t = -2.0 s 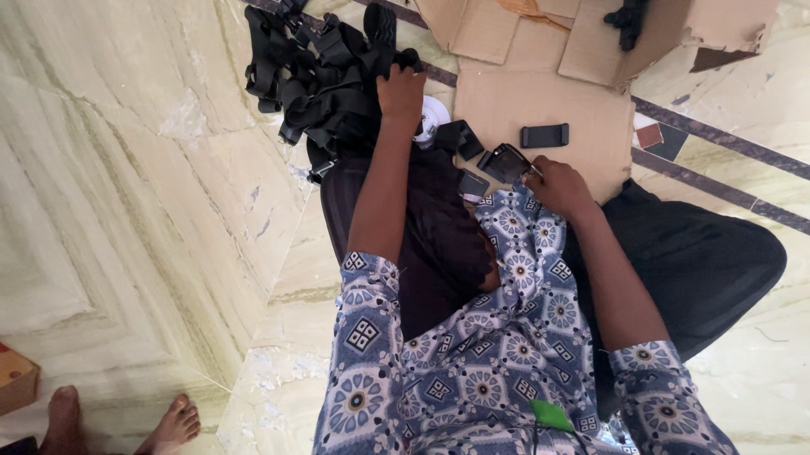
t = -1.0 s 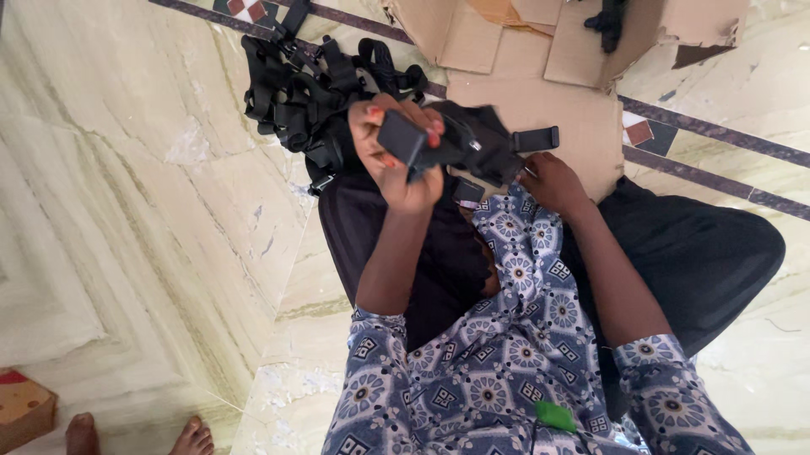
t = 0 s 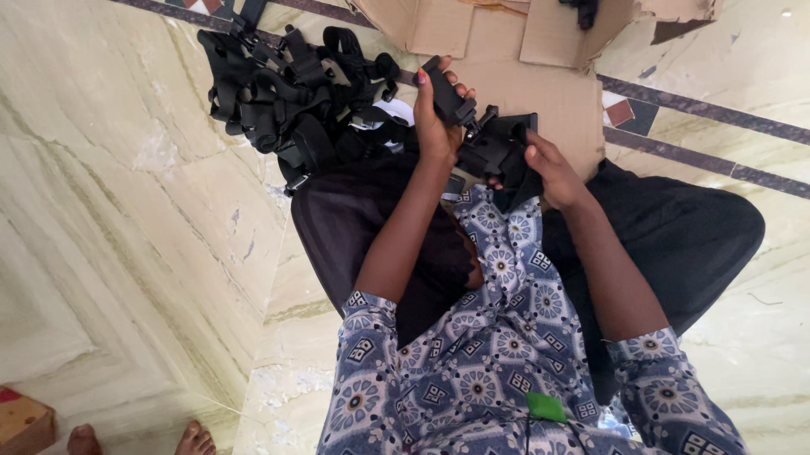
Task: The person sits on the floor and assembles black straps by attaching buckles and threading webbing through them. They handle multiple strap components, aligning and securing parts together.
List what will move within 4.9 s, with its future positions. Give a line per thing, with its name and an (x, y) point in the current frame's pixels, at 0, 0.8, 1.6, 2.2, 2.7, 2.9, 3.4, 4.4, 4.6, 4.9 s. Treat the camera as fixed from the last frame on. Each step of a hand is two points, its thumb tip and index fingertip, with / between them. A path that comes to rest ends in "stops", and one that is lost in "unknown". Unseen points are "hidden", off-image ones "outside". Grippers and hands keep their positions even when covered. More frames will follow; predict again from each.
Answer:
black head strap with phone clamp mount: (485, 136) (509, 139) (524, 147) (505, 139) (508, 150) (516, 150) (511, 150) (462, 122) (478, 128) (509, 146)
left hand: (419, 77)/(446, 61) (514, 108)/(508, 64) (535, 130)/(552, 81) (497, 95)/(501, 67) (515, 106)/(513, 84) (524, 112)/(520, 89) (524, 113)/(522, 89) (380, 63)/(393, 55) (423, 70)/(437, 63) (508, 97)/(518, 99)
right hand: (531, 150)/(508, 141) (520, 147)/(514, 155) (518, 156)/(514, 162) (501, 175)/(512, 147) (526, 168)/(510, 176) (534, 168)/(518, 172) (526, 163)/(512, 165) (562, 140)/(581, 116) (534, 163)/(528, 157) (530, 140)/(534, 142)

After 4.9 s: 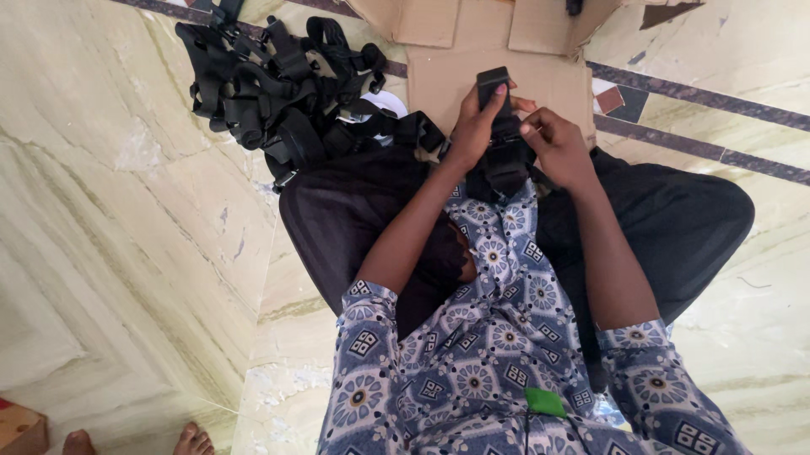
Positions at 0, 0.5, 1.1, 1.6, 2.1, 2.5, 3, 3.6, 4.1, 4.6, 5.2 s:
black head strap with phone clamp mount: (502, 136) (501, 141) (504, 142) (523, 132) (529, 134) (530, 134) (527, 132) (514, 133) (512, 133) (513, 136) (513, 141)
left hand: (501, 86)/(511, 87) (504, 89)/(509, 92) (506, 89)/(510, 88) (529, 115)/(515, 81) (535, 131)/(526, 115) (533, 129)/(522, 116) (532, 130)/(521, 102) (535, 112)/(498, 58) (537, 114)/(498, 62) (539, 129)/(500, 68) (540, 137)/(504, 71)
right hand: (524, 129)/(528, 131) (521, 129)/(520, 131) (522, 126)/(526, 135) (552, 107)/(547, 136) (559, 102)/(558, 132) (555, 101)/(558, 132) (562, 99)/(557, 134) (539, 107)/(536, 136) (537, 110)/(532, 133) (538, 108)/(528, 129) (541, 106)/(541, 135)

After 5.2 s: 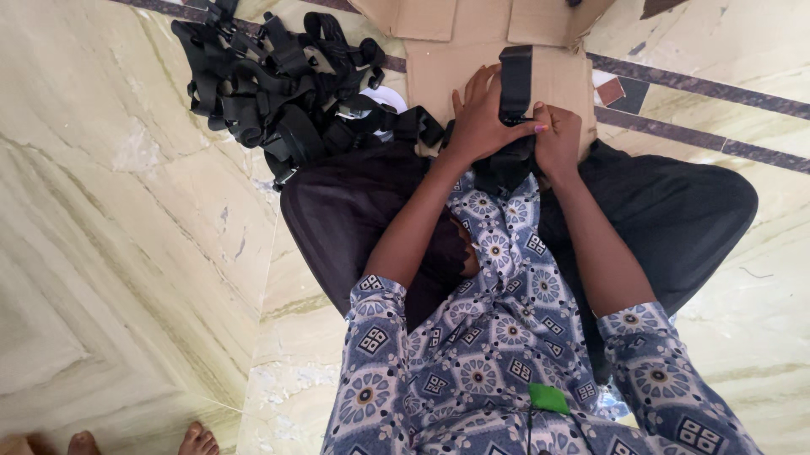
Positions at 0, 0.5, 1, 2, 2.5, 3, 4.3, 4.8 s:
black head strap with phone clamp mount: (513, 136) (512, 134) (510, 128) (499, 120) stops
left hand: (540, 132)/(502, 66) (540, 128)/(502, 68) (530, 106)/(520, 59) (510, 82)/(510, 63) (504, 74)/(510, 78) (513, 74)/(505, 93) (494, 71)/(499, 48) (498, 71)/(499, 51)
right hand: (539, 101)/(540, 130) (535, 102)/(529, 126) (527, 107)/(526, 134) (519, 104)/(526, 124) (515, 114)/(523, 133) (515, 118)/(522, 139) (521, 105)/(532, 132) (522, 105)/(532, 131)

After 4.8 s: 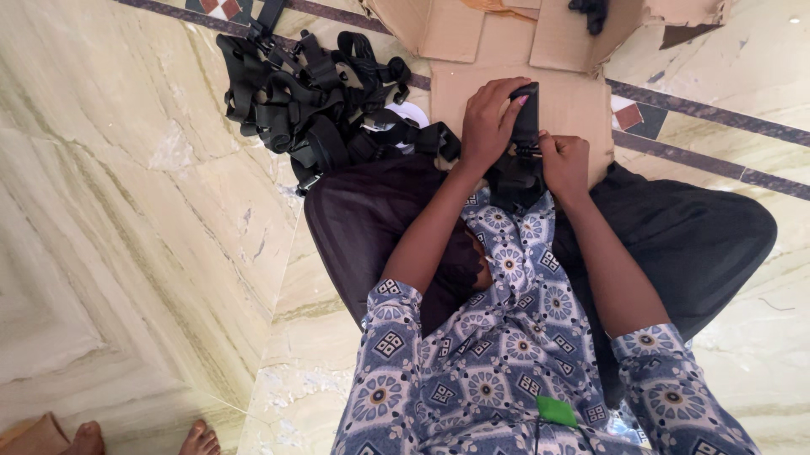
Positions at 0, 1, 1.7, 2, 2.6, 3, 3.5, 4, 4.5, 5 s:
black head strap with phone clamp mount: (523, 149) (521, 154) (519, 149) (521, 152) (544, 144) (543, 154) (535, 155) (537, 145) (532, 148) (531, 148)
left hand: (523, 98)/(525, 80) (530, 108)/(532, 90) (504, 88)/(514, 103) (494, 82)/(522, 87) (564, 154)/(570, 118) (559, 169)/(571, 109) (550, 167)/(567, 111) (554, 166)/(564, 122) (554, 163)/(564, 110) (553, 166)/(566, 108)
right hand: (543, 131)/(552, 156) (529, 142)/(536, 155) (538, 135)/(544, 150) (538, 139)/(548, 155) (574, 129)/(560, 139) (553, 128)/(552, 124) (547, 125)/(541, 128) (550, 143)/(543, 133) (554, 127)/(552, 133) (551, 124)/(554, 133)

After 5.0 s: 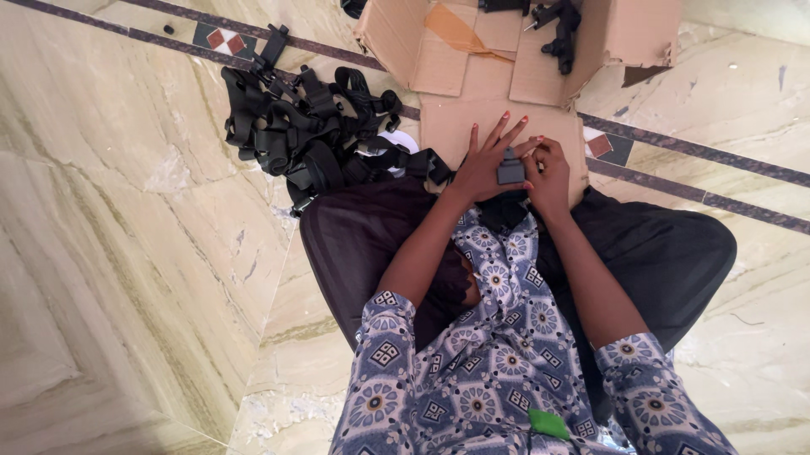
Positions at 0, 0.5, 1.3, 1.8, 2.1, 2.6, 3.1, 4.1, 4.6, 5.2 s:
left hand: (531, 193)/(539, 141) (525, 184)/(534, 142) (530, 189)/(528, 144) (528, 191)/(517, 156) (530, 188)/(529, 151) (519, 186)/(532, 145) (523, 151)/(523, 136) (500, 124)/(499, 113) (490, 122)/(489, 101) (495, 127)/(506, 123)
right hand: (527, 156)/(530, 164) (528, 155)/(532, 163) (527, 168)/(525, 157) (528, 172)/(525, 156) (528, 165)/(529, 163) (529, 154)/(533, 166) (531, 153)/(531, 161) (524, 162)/(512, 171) (505, 179)/(488, 173) (500, 181)/(492, 186)

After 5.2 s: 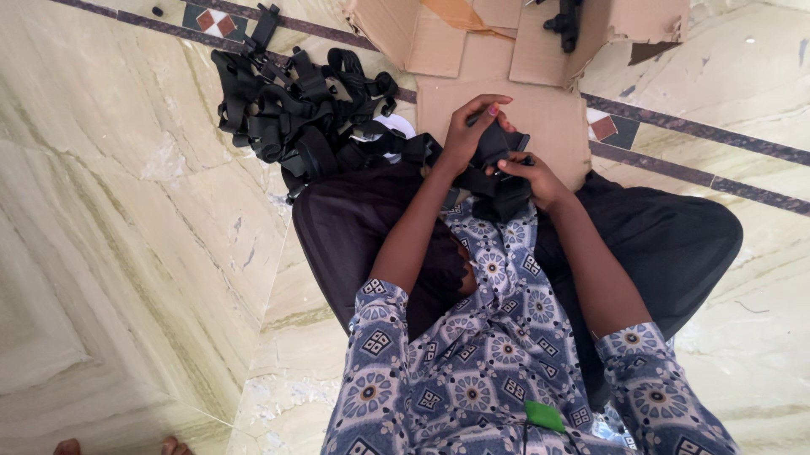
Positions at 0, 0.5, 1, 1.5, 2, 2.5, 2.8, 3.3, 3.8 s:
black head strap with phone clamp mount: (500, 162) (500, 162) (503, 154) (520, 148) (535, 146) (533, 142) (538, 151) (543, 157) (541, 160)
left hand: (497, 107)/(509, 102) (497, 105)/(498, 113) (491, 97)/(506, 96) (519, 126)/(509, 90) (536, 159)/(535, 122) (534, 167)/(535, 132) (539, 182)/(535, 138) stops
right hand: (501, 163)/(493, 169) (492, 170)/(491, 173) (500, 162)/(506, 152) (540, 139)/(534, 136) (550, 135)/(553, 126) (538, 138)/(568, 115) (542, 134)/(563, 125) (556, 140)/(598, 122) (554, 140)/(569, 127)

